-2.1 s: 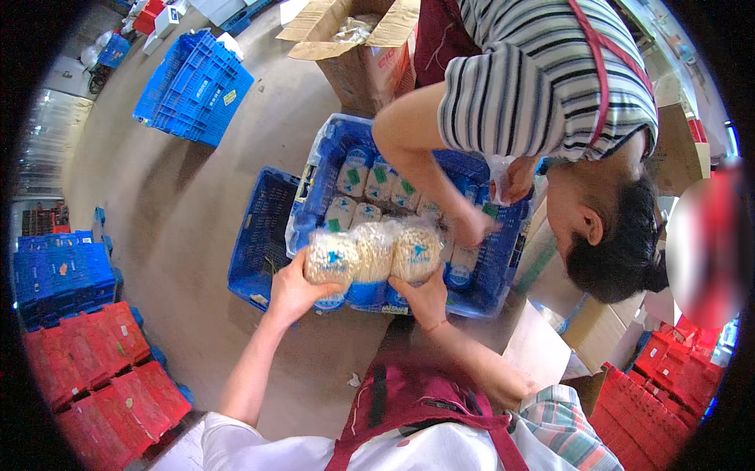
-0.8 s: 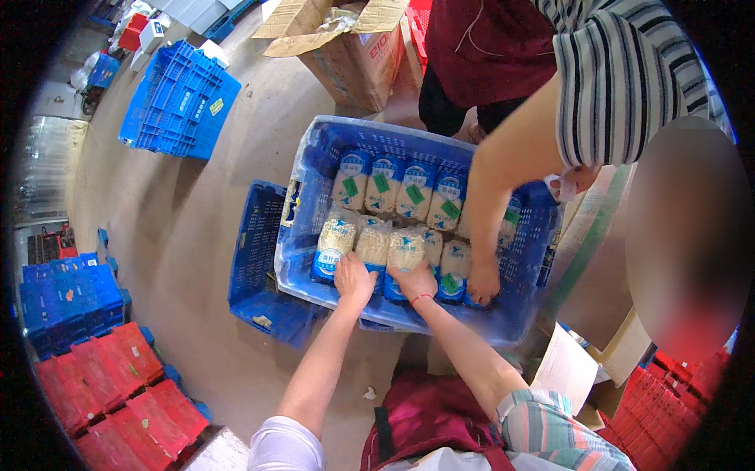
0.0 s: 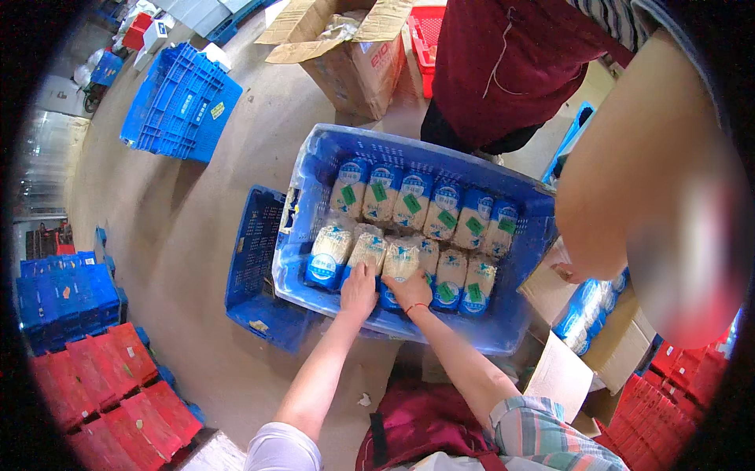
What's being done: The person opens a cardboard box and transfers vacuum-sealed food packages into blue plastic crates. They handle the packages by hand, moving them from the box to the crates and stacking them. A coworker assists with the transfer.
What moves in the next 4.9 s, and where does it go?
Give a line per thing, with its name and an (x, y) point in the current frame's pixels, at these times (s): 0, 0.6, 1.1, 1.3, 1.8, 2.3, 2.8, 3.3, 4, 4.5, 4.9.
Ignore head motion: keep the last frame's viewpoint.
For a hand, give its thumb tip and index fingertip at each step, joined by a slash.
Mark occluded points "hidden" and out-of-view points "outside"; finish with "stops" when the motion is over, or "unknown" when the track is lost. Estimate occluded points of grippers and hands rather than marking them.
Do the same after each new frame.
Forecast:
blue-and-clear enoki mushroom pack: hidden hidden (646, 236) (646, 236) (646, 236) (627, 227) (647, 271) (615, 372) (561, 443) (541, 453) (536, 432)
left hand: (371, 291)/(369, 257) (368, 288)/(361, 260) (450, 351)/(452, 342) (503, 390)/(506, 384) (536, 395)/(540, 390) (541, 391)/(542, 385) (579, 364)/(579, 348) (599, 393)/(593, 352) (528, 450)/(537, 395) (513, 464)/(526, 402) (501, 447)/(510, 377)
right hand: (383, 278)/(417, 274) (384, 293)/(409, 279) (441, 423)/(439, 403) (514, 428)/(507, 418) (623, 274)/(638, 257) (631, 237)/(636, 226) (626, 288)/(639, 278) (558, 394)/(593, 362) (573, 415)/(565, 402) (559, 407)/(553, 406) (560, 393)/(555, 394)

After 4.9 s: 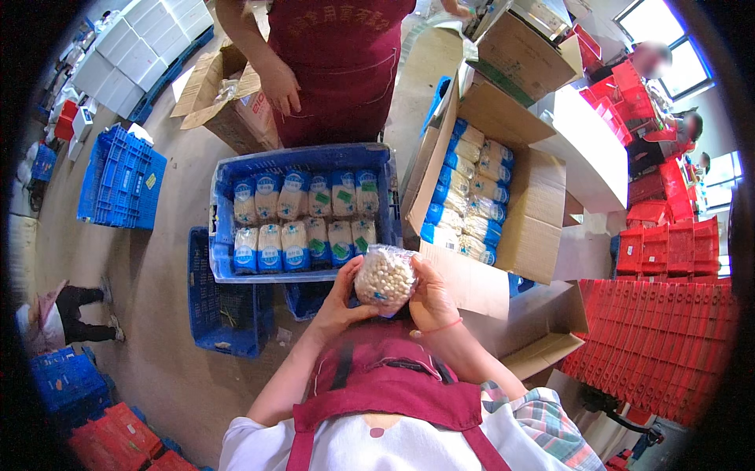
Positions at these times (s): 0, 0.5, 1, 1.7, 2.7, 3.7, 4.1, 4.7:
blue-and-clear enoki mushroom pack: (386, 279) (366, 267) (324, 232) (326, 233) hidden hidden (325, 236) (325, 236)
blue-and-clear enoki mushroom pack: (445, 218) (445, 218) (445, 218) (445, 218) (445, 218) (458, 229) (478, 247) (351, 244)
left hand: (385, 319)/(364, 259) (381, 299)/(355, 259) (339, 242)/(314, 235) (328, 246)/(319, 233) (418, 231)/(422, 216) (451, 243)/(446, 218) (456, 273)/(471, 230) (361, 265)/(327, 244)
right hand: (414, 259)/(410, 261) (403, 260)/(402, 263) (438, 272)/(435, 265) (477, 282)/(476, 278) (442, 293)/(462, 273) (468, 258)/(460, 258) (471, 256)/(491, 248) (442, 286)/(448, 271)

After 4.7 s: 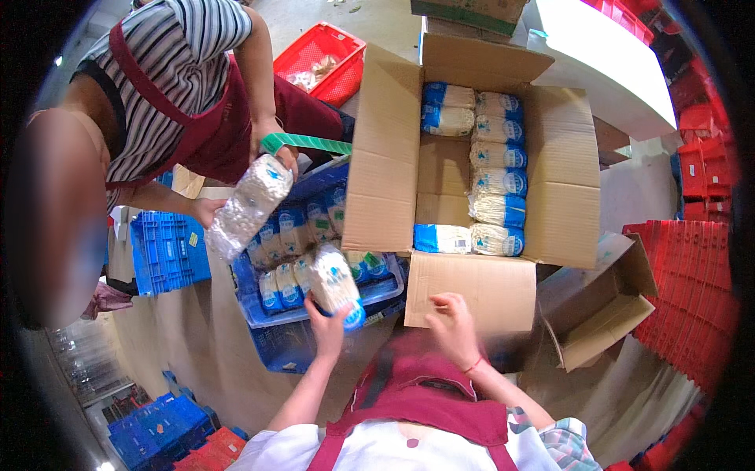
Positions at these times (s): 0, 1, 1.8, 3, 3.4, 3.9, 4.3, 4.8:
blue-and-clear enoki mushroom pack: (336, 285) (355, 262) stops
blue-and-clear enoki mushroom pack: (442, 239) (436, 242) (444, 240) (365, 320) (358, 324) (353, 268) (376, 247) (374, 251)
left hand: (350, 303)/(316, 288) (357, 290)/(353, 281) (429, 292)/(409, 278) (381, 337)/(339, 306) (382, 341)/(339, 306) (357, 273)/(340, 270) (394, 266)/(372, 245) (388, 282)/(378, 266)
right hand: (430, 316)/(436, 299) (435, 258)/(437, 226) (442, 256)/(446, 222) (403, 297)/(391, 282) (380, 310)/(371, 296) (433, 313)/(434, 299) (459, 317)/(461, 306) (448, 314)/(452, 303)

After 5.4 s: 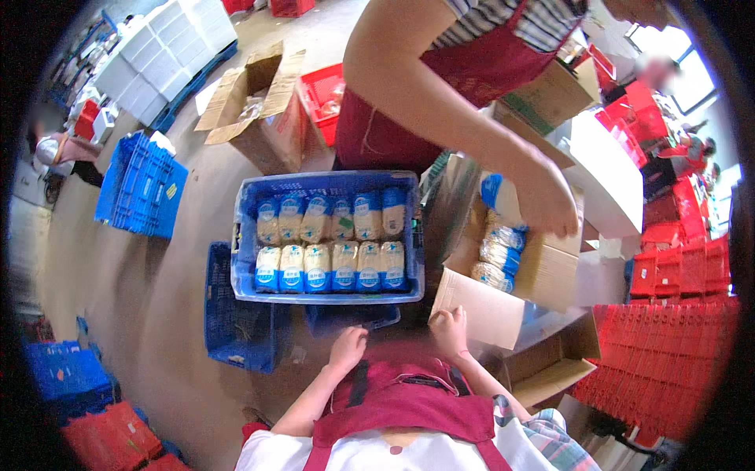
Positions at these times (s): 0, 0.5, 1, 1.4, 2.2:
left hand: (363, 339)/(364, 332) (345, 337)/(345, 330) (371, 329)/(371, 320) (388, 333)/(388, 325) (431, 312)/(426, 297)
right hand: (433, 325)/(440, 311) (425, 321)/(434, 308) (465, 302)/(468, 294) (483, 270)/(492, 268) (532, 262)/(526, 269)

